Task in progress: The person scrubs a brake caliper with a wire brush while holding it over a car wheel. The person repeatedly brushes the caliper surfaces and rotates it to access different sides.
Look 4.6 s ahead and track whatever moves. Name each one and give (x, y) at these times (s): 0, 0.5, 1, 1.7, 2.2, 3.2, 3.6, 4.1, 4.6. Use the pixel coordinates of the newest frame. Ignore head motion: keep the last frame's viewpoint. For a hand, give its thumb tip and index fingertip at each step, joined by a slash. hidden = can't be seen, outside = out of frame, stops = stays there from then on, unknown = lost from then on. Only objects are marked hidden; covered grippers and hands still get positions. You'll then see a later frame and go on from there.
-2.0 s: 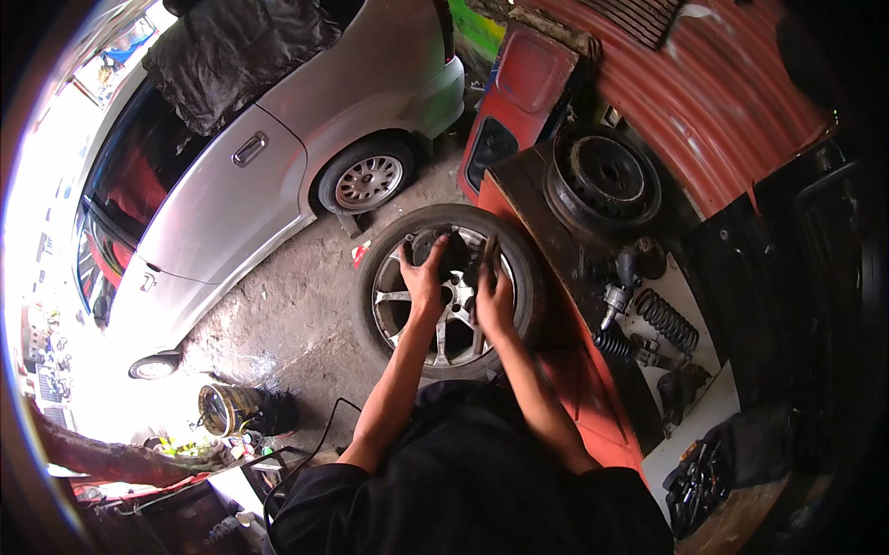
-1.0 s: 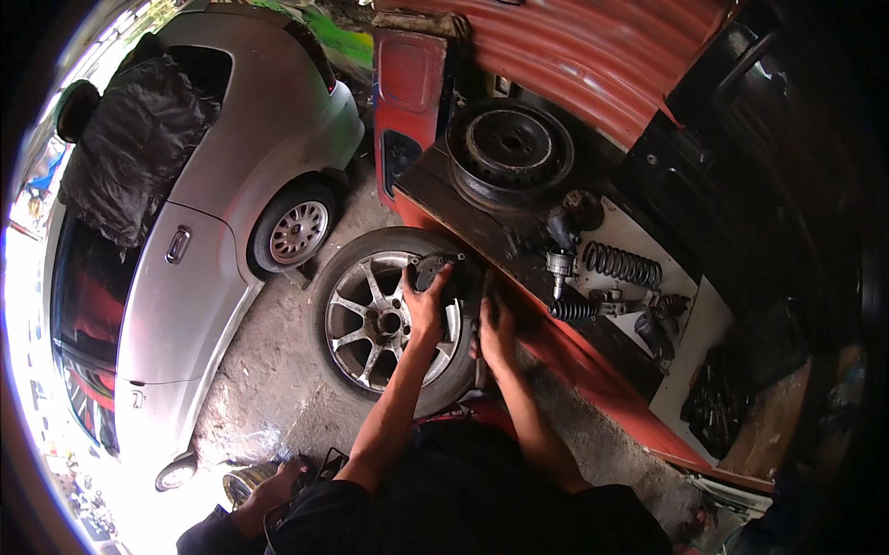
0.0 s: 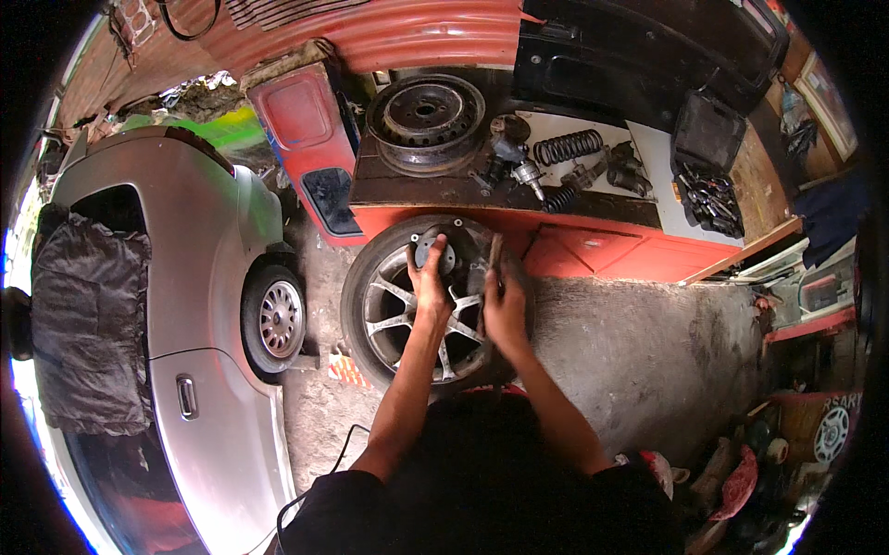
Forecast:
metal brake caliper: (440, 251) (466, 249) (454, 252) (386, 263) (390, 272) (416, 251) (405, 246) (412, 247) (401, 245)
wooden-handled wire brush: (492, 264) (534, 241) (511, 272) (424, 291) (439, 275) (463, 230) (490, 226) (468, 232) (451, 240)
left hand: (443, 240)/(414, 240) (436, 239)/(456, 231) (423, 238)/(449, 227) (370, 251)/(385, 243) (383, 259)/(383, 248) (413, 243)/(393, 228) (371, 232)/(404, 217) (387, 238)/(406, 219) (407, 237)/(384, 216)
right hand: (490, 270)/(493, 259) (535, 248)/(526, 244) (518, 293)/(520, 266) (421, 306)/(439, 275) (433, 294)/(449, 265) (456, 253)/(467, 229) (487, 252)/(494, 230) (456, 262)/(477, 241) (438, 272)/(466, 244)

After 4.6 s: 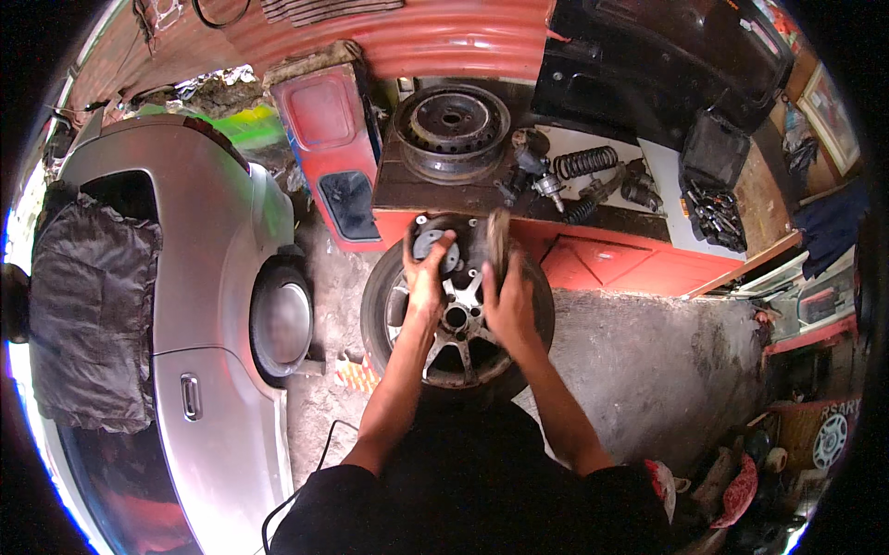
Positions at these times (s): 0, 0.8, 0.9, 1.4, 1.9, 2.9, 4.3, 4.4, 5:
metal brake caliper: (443, 244) (433, 248) (447, 253) (433, 242) (437, 248) (433, 264) (452, 280) (453, 279) (445, 261)
wooden-handled wire brush: (495, 241) (490, 243) (508, 216) (489, 252) (494, 225) (515, 269) (523, 252) (523, 253) (493, 259)
left hand: (453, 236)/(423, 216) (441, 241)/(408, 222) (447, 245)/(414, 223) (443, 236)/(411, 211) (445, 242)/(414, 219) (391, 257)/(430, 234) (482, 321)/(425, 249) (482, 319)/(421, 249) (476, 288)/(434, 251)
right hand: (481, 272)/(508, 246) (481, 260)/(498, 245) (491, 247)/(502, 237) (488, 260)/(506, 241) (487, 255)/(503, 237) (519, 290)/(515, 273) (512, 265)/(539, 234) (511, 265)/(538, 235) (494, 270)/(507, 242)

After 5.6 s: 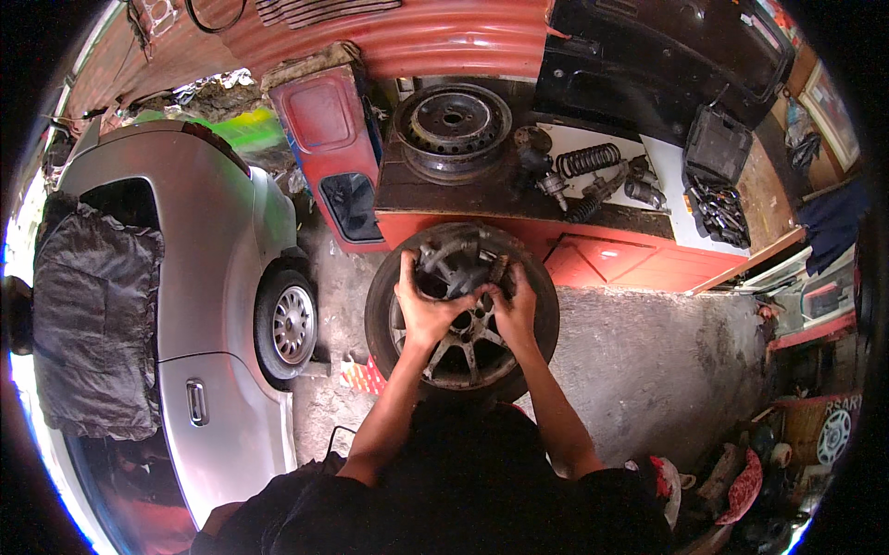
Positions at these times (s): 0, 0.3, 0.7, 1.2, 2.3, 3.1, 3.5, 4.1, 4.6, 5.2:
metal brake caliper: (453, 265) (456, 271) (453, 276) (446, 272) (447, 279) (447, 284) (449, 279) (446, 280) (443, 276) (453, 275)
wooden-handled wire brush: (496, 272) (503, 267) (514, 246) (504, 261) (503, 258) (504, 260) (494, 278) (506, 263) (550, 255) (550, 266)
left hand: (480, 291)/(438, 251) (481, 294)/(440, 253) (478, 297)/(438, 262) (474, 297)/(431, 259) (475, 299)/(429, 265) (471, 307)/(429, 263) (476, 303)/(433, 267) (477, 299)/(434, 264) (413, 289)/(429, 262) (441, 299)/(420, 254)
right hand: (493, 276)/(508, 257) (497, 274)/(512, 252) (496, 265)/(513, 241) (496, 276)/(507, 255) (484, 276)/(500, 255) (489, 277)/(504, 259) (491, 283)/(506, 260) (492, 278)/(508, 257) (540, 265)/(557, 246) (542, 277)/(555, 258)

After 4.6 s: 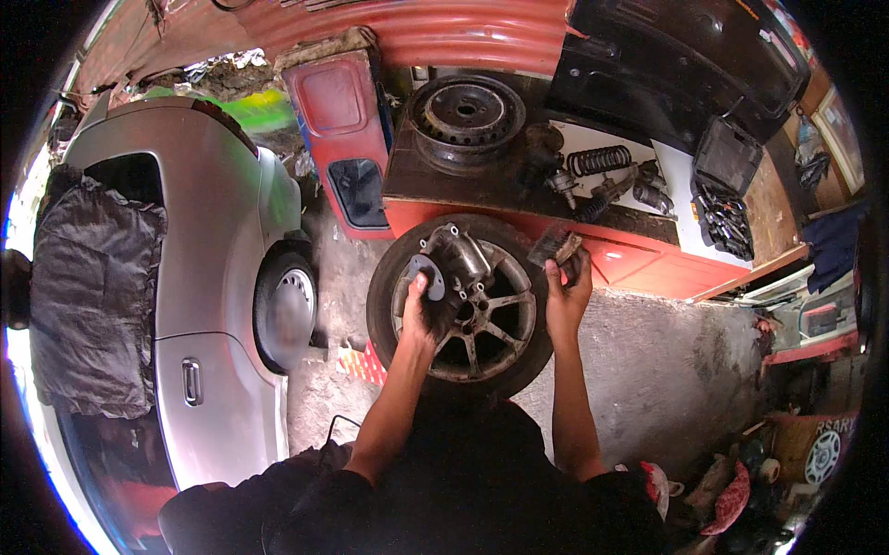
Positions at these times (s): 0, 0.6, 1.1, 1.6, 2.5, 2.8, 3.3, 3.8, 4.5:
metal brake caliper: (450, 264) (461, 263) (457, 274) (465, 269) (455, 262) (449, 256) (451, 257) (440, 257) (465, 277)
wooden-handled wire brush: (558, 250) (558, 260) (510, 271) (518, 273) (505, 257) (493, 269) (496, 264) (543, 258) (554, 277)
left hand: (420, 275)/(436, 249) (448, 287)/(428, 240) (488, 294)/(442, 244) (491, 291)/(448, 241) (477, 293)/(435, 237) (476, 287)/(428, 238) (472, 289)/(416, 239) (431, 271)/(416, 239) (443, 292)/(447, 250)
right hand: (548, 259)/(566, 242) (550, 271)/(564, 253) (515, 283)/(521, 262) (508, 289)/(520, 267) (497, 277)/(511, 256) (491, 276)/(506, 259) (493, 270)/(508, 255) (532, 270)/(550, 256) (549, 286)/(561, 270)

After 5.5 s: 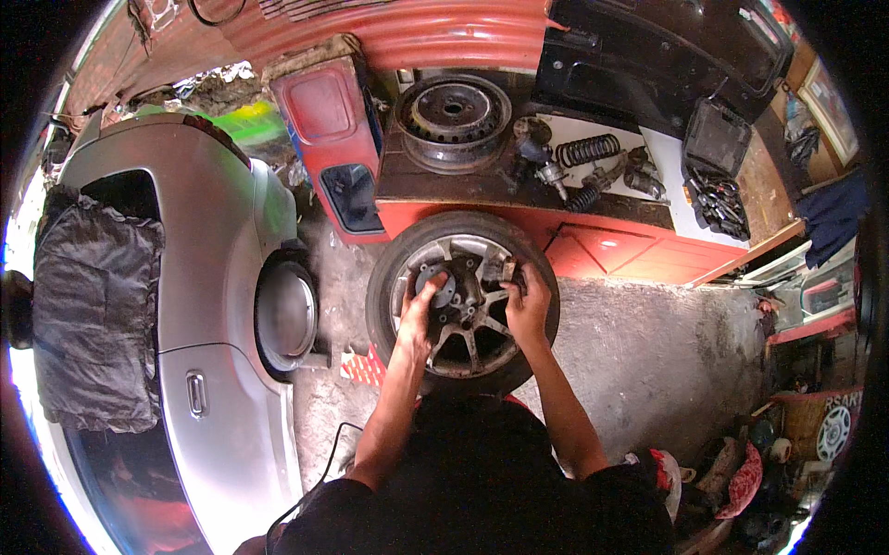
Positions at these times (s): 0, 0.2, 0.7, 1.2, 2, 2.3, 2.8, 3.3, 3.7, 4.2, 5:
metal brake caliper: (451, 286) (449, 282) (452, 288) (447, 295) (457, 282) (454, 288) (459, 287) (452, 283) (451, 272) (443, 273) (436, 269)
wooden-handled wire brush: (506, 272) (498, 274) (490, 270) (490, 278) (512, 283) (549, 263) (553, 273) (514, 273) (499, 265) (494, 261) (487, 256)
left hand: (440, 275)/(432, 261) (440, 272)/(429, 259) (447, 279)/(424, 259) (441, 285)/(423, 265) (451, 274)/(437, 250) (418, 274)/(453, 259) (418, 274)/(452, 252) (466, 287)/(427, 256) (466, 283)/(416, 248) (466, 285)/(405, 249) (462, 286)/(384, 245)
right hand: (506, 284)/(511, 260) (507, 283)/(509, 261) (501, 281)/(503, 260) (501, 286)/(503, 265) (509, 289)/(517, 269) (540, 275)/(552, 258) (546, 283)/(560, 263) (522, 284)/(523, 257) (502, 280)/(515, 254) (483, 277)/(500, 253) (478, 277)/(492, 255)

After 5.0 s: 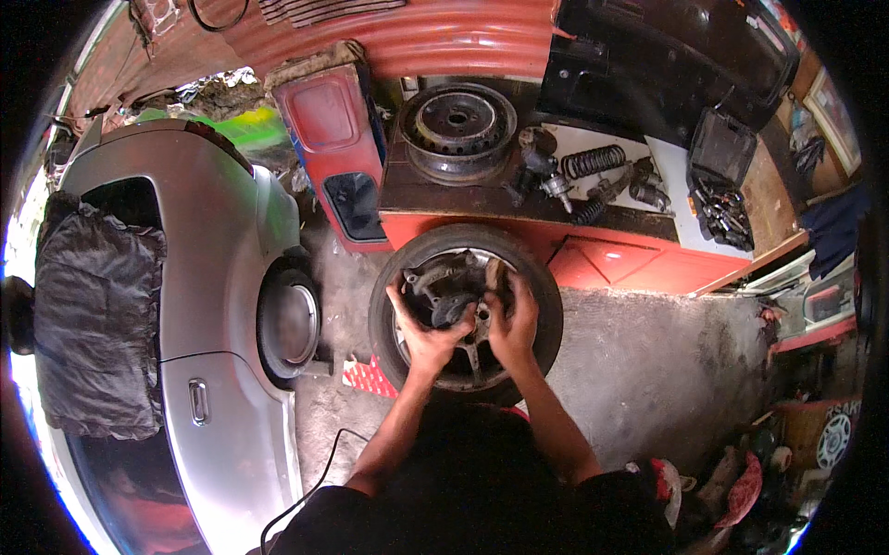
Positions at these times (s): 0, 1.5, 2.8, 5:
wooden-handled wire brush: (493, 277) (481, 300) (481, 301) (504, 304)
left hand: (468, 308)/(389, 267) (462, 311)/(385, 278) (461, 308)/(385, 271) (444, 297)/(409, 289)
right hand: (484, 299)/(497, 277) (476, 308)/(495, 284) (476, 310)/(495, 286) (512, 314)/(514, 288)

